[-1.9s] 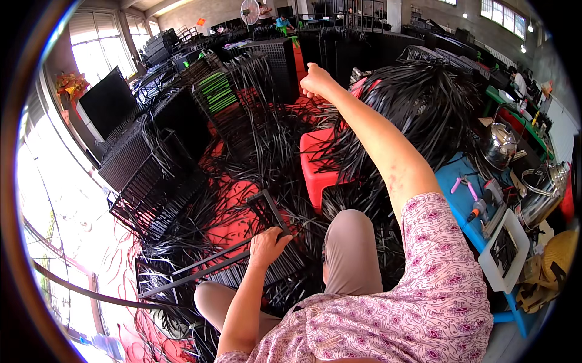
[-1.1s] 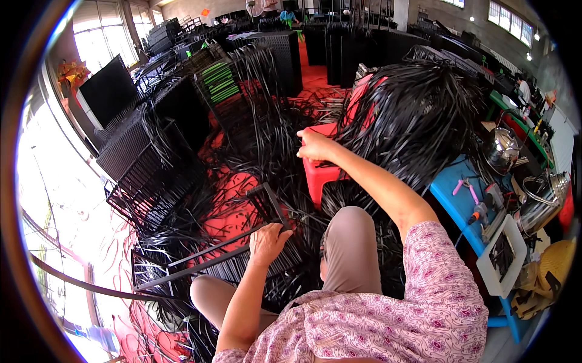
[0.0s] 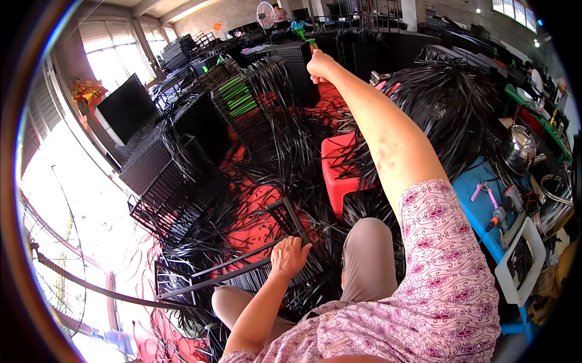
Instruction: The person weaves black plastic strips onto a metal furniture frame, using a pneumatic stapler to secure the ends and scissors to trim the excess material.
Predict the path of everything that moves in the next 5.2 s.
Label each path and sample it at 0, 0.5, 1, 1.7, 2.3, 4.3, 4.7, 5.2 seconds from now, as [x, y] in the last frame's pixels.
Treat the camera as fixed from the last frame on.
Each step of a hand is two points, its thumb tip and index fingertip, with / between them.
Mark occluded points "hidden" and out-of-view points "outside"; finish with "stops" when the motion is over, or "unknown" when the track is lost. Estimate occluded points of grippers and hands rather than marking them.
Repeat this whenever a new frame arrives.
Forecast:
black metal furniture frame with woven panel: [246, 265] [247, 267] [248, 265] [247, 263] [245, 264] [220, 262] stops
left hand: [310, 246]/[299, 246] [310, 246]/[299, 245] [312, 247]/[300, 246] [311, 245]/[299, 246] [313, 242]/[300, 243] [202, 265]/[201, 276] [201, 262]/[199, 270] [200, 261]/[198, 271]
right hand: [313, 72]/[312, 78] [314, 71]/[313, 76] [315, 73]/[313, 75] [312, 83]/[308, 82] [296, 160]/[302, 162] [266, 194]/[275, 185] [331, 207]/[333, 204] [339, 220]/[340, 216]

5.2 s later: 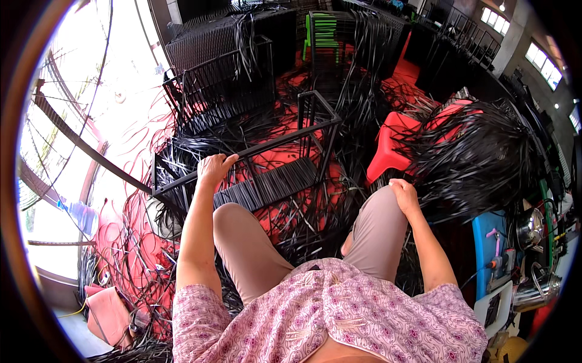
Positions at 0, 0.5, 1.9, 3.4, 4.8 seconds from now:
left hand: [236, 156]/[224, 166] [239, 158]/[224, 165] [238, 160]/[221, 167] [237, 159]/[222, 165] [227, 149]/[220, 155]
right hand: [393, 184]/[393, 182] [394, 184]/[394, 182] [398, 186]/[398, 183] [398, 186]/[398, 184] [400, 192]/[416, 175]

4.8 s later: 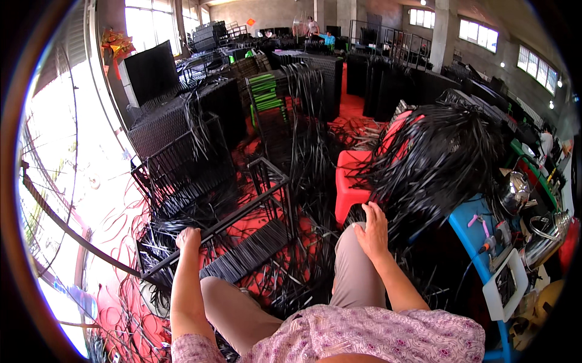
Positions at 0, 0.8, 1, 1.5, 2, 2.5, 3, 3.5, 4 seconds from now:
right hand: [358, 226]/[366, 206] [348, 242]/[357, 222] [348, 242]/[355, 224] [346, 241]/[351, 223] [348, 240]/[353, 223] stops

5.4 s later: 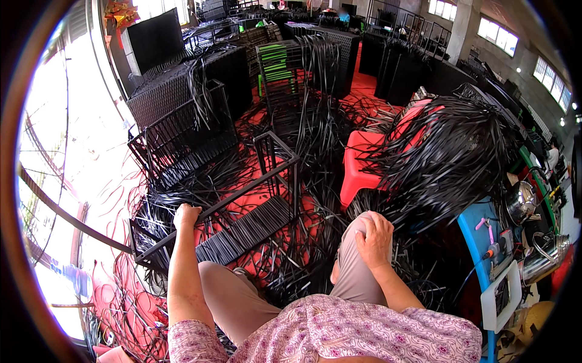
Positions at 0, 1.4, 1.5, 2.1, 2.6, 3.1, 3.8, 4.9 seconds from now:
left hand: [200, 210]/[192, 213] [204, 216]/[196, 220] [204, 219]/[196, 222] [207, 224]/[199, 228] [208, 226]/[200, 232] [211, 226]/[201, 228] [204, 223]/[195, 226] [203, 214]/[196, 221]

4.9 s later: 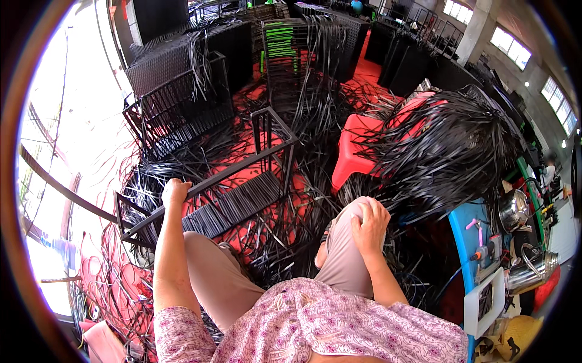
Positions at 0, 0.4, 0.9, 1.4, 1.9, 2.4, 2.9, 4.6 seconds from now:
black metal furniture frame with woven panel: [222, 186] [221, 185] [221, 186] [225, 192] [214, 201] stops
long black plastic strip: hidden hidden hidden hidden hidden hidden [168, 296] [259, 238]
left hand: [191, 184]/[184, 191] [190, 185]/[184, 190] [190, 186]/[184, 190] [187, 174]/[181, 180] [193, 244]/[192, 246] [184, 289]/[185, 291] [174, 289]/[172, 289] [178, 291]/[180, 291]

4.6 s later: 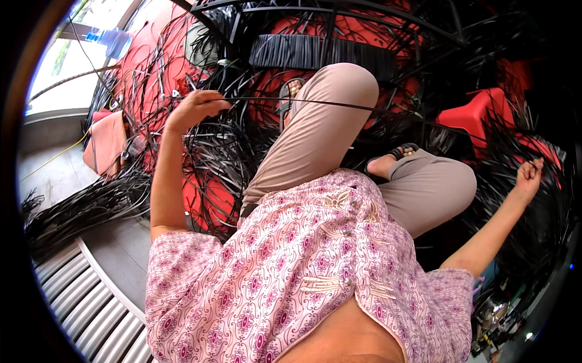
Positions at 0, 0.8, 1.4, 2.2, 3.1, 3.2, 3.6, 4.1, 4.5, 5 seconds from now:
black metal furniture frame with woven panel: [327, 38] [335, 50] [331, 66] [324, 82] [326, 94] stops
long black plastic strip: [364, 108] [342, 40] [329, 11] [324, 15] [359, 40] [360, 40] [361, 41] [360, 42] [360, 40] [358, 38]
left hand: [226, 102]/[227, 103] [194, 45]/[194, 46] [234, 3]/[244, 2] [228, 2]/outside [318, 19]/[320, 18] [322, 22]/[325, 22] [321, 30]/[324, 30] [321, 32]/[323, 34] [323, 29]/[323, 35] [324, 28]/[322, 34]
right hand: [544, 171]/[542, 169] [495, 82]/[492, 81] [415, 20]/[412, 24] [418, 30]/[414, 32] [408, 54]/[401, 54] [407, 55]/[400, 55] [403, 56]/[398, 57] [398, 57]/[395, 60] stops

